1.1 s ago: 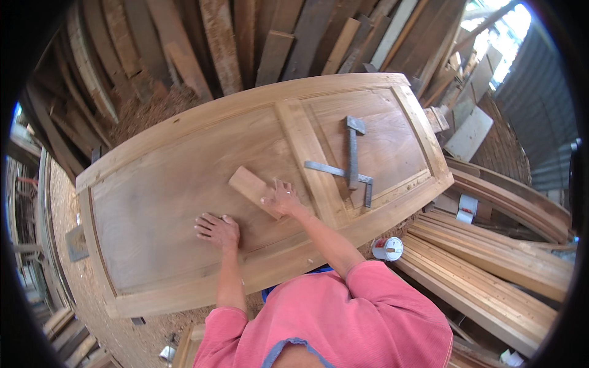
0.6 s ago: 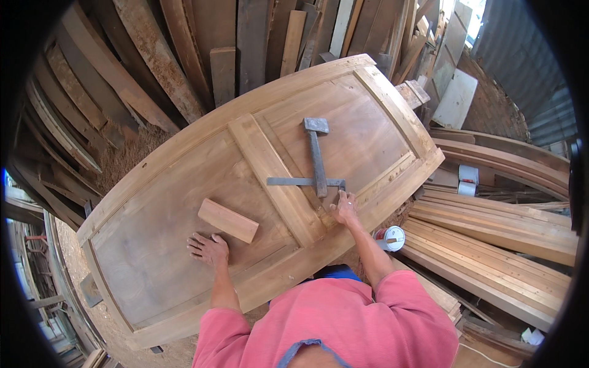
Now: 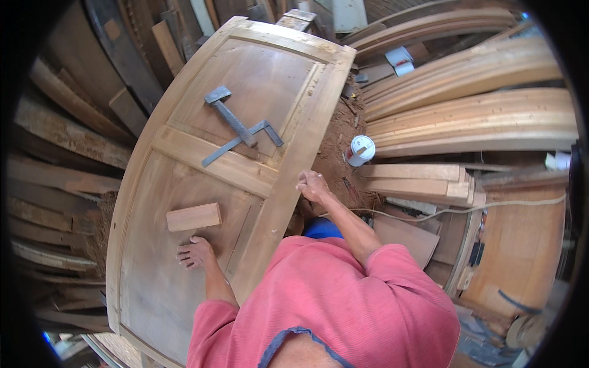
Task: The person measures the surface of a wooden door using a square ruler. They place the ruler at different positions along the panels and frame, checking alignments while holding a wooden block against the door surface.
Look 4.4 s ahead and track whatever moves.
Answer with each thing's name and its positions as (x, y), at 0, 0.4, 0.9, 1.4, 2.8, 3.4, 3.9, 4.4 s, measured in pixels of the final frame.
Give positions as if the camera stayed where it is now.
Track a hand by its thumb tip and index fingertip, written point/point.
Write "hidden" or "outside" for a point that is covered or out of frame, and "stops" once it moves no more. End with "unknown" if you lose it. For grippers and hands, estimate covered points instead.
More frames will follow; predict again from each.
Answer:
left hand: (192, 240)/(177, 249) (192, 237)/(178, 246) (192, 238)/(176, 245) (197, 212)/(179, 215) (295, 101)/(278, 93) (283, 78)/(265, 77) (294, 60)/(279, 58) (292, 61)/(278, 59)
right hand: (300, 185)/(301, 178) (337, 229)/(341, 233) (350, 232)/(347, 232) (349, 215)/(346, 214) (380, 118)/(379, 121) (356, 76)/(359, 80) (349, 69)/(351, 73) (350, 78)/(351, 81)

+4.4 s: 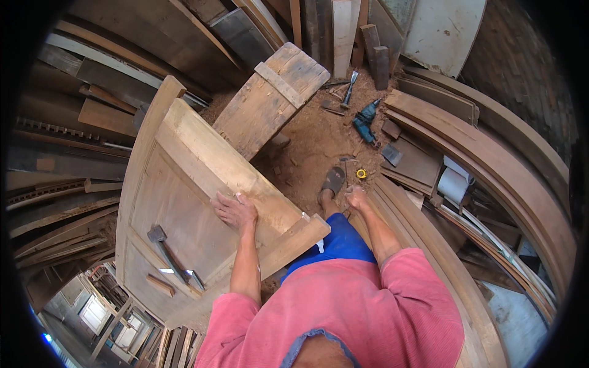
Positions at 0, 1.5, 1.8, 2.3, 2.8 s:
thin grey rectangular scraper: hidden (316, 167) (273, 140) (234, 145) (234, 145)
left hand: (238, 195)/(216, 194) (246, 208)/(217, 206) (249, 199)/(221, 197) (247, 192)/(221, 194) (188, 224)/(182, 220)
right hand: (345, 193)/(347, 193) (322, 175)/(327, 169) (293, 140)/(297, 132) (266, 149)/(268, 129) (271, 184)/(272, 149)

